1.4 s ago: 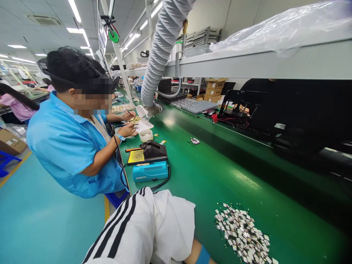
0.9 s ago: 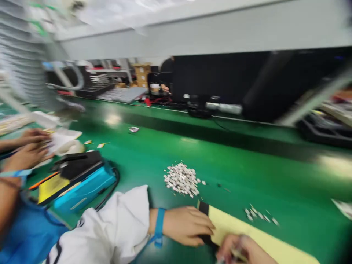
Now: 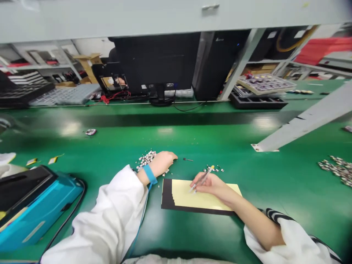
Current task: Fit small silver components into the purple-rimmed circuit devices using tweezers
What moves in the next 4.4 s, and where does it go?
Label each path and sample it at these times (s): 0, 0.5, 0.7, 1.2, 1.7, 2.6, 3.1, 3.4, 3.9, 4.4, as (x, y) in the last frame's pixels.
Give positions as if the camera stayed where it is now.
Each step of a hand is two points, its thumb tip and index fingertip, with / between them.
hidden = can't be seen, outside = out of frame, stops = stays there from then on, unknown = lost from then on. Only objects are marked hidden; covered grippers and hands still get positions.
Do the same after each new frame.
metal tweezers with yellow end: (202, 179) (195, 185) (198, 178) (170, 207) (189, 177) (186, 176) (189, 171) (199, 167) (187, 190) (170, 210)
left hand: (173, 159)/(177, 158) (170, 173)/(176, 175) (169, 180)/(174, 180) (170, 184)/(176, 183) (169, 180)/(173, 177) (171, 184)/(173, 178) (171, 186)/(172, 179) (172, 174)/(175, 168) (171, 158)/(168, 159) (174, 158)/(179, 157)
right hand: (196, 186)/(195, 182) (181, 191)/(182, 188) (186, 183)/(188, 185) (180, 199)/(173, 195) (175, 183)/(177, 186) (172, 183)/(174, 185) (173, 182)/(179, 185) (190, 173)/(195, 175) (190, 186)/(183, 185) (176, 200)/(174, 198)

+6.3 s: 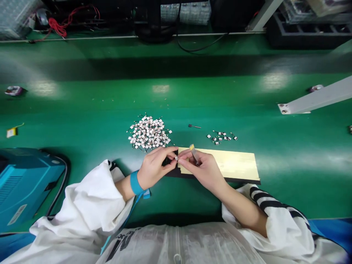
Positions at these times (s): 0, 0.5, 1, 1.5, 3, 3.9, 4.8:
metal tweezers with yellow end: (195, 155) (193, 156) (201, 146) (209, 137) (195, 152) (198, 147) (186, 151)
small silver component: (177, 158) (178, 161) (185, 159) hidden hidden hidden hidden
left hand: (176, 159)/(179, 150) (177, 163)/(181, 155) (181, 164)/(183, 157) (181, 159)/(184, 154) (173, 155)/(173, 142) (176, 158)/(180, 148) (175, 158)/(176, 149)
right hand: (180, 159)/(180, 162) (180, 161)/(181, 163) (187, 158)/(193, 155) (202, 141)/(202, 140) (178, 154)/(178, 157) (178, 156)/(179, 153) (177, 156)/(176, 159)

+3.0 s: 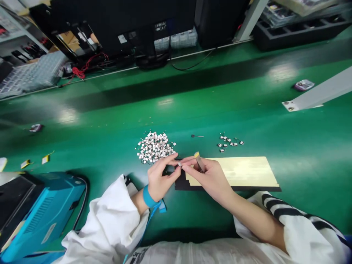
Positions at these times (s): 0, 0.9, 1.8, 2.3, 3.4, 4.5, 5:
metal tweezers with yellow end: (200, 163) (202, 158) (191, 163) (199, 158) (185, 189) (197, 164) (196, 163)
small silver component: hidden hidden hidden hidden (179, 156) (183, 173) (184, 173)
left hand: (179, 167)/(178, 155) (183, 171)/(184, 161) (182, 170)/(181, 161) (183, 171)/(181, 162) (176, 159)/(183, 155) (183, 176)/(186, 168) (184, 177)/(187, 170)
right hand: (184, 167)/(184, 170) (183, 169)/(185, 165) (183, 168)/(183, 171) (186, 169)/(187, 169) (195, 192)/(191, 186) (185, 176)/(188, 178) (185, 177)/(188, 177)

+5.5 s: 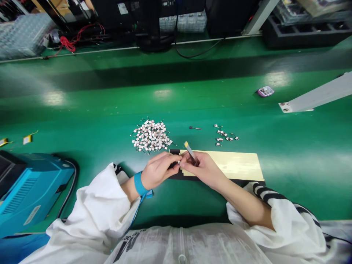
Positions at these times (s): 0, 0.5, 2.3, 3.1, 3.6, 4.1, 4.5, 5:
metal tweezers with yellow end: (191, 153) (194, 152) (172, 167) (181, 156) (194, 148) (195, 147) (198, 145) (189, 152)
yellow backing sheet with black adhesive strips: (216, 166) (216, 166) (207, 163) (213, 160) (218, 162) stops
small silver component: hidden hidden hidden (171, 152) (179, 154) stops
right hand: (179, 164)/(182, 166) (182, 164)/(186, 162) (171, 178)/(176, 151) (179, 161)/(179, 156) (182, 156)/(180, 158) (180, 156)/(180, 158) (182, 158)/(181, 158) (182, 157)/(182, 160)

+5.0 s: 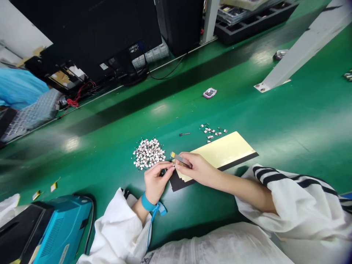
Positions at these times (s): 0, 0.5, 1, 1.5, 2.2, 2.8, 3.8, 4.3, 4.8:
metal tweezers with yellow end: (181, 159) (182, 159) (182, 160) (182, 157) (187, 153) (182, 159) (183, 154) (183, 157) (193, 151)
left hand: (172, 169)/(173, 166) (173, 169)/(173, 167) (173, 170)/(174, 168) (174, 173)/(175, 171) (173, 172)/(173, 169) (172, 171)/(173, 169) (174, 172)/(175, 170) (177, 173)/(178, 171) (166, 153)/(167, 153)
right hand: (176, 165)/(178, 168) (174, 166)/(178, 169) (175, 167)/(179, 169) (175, 170)/(179, 170) (174, 170)/(176, 170) (175, 169)/(178, 171) (174, 169)/(178, 168) (175, 172)/(181, 173) (192, 157)/(194, 155)

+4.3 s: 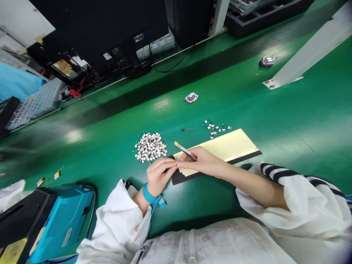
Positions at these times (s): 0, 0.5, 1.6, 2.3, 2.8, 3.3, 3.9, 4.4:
metal tweezers with yellow end: (185, 151) (195, 146) (184, 163) (191, 146) (194, 146) (194, 143) (200, 134) (182, 165)
small silver component: hidden hidden (164, 155) (179, 155) (179, 152) (179, 153) hidden hidden
left hand: (178, 167)/(180, 165) (168, 147)/(168, 147) (166, 155)/(167, 152) (176, 158)/(178, 154) (178, 153)/(177, 147) (179, 156)/(179, 149) (173, 149)/(173, 146) (169, 148)/(171, 148)
right hand: (177, 166)/(182, 167) (194, 152)/(196, 150) (183, 168)/(186, 172) (179, 155)/(180, 158) (180, 151)/(181, 154) (180, 153)/(181, 155) (194, 140)/(195, 140) (185, 167)/(184, 162)

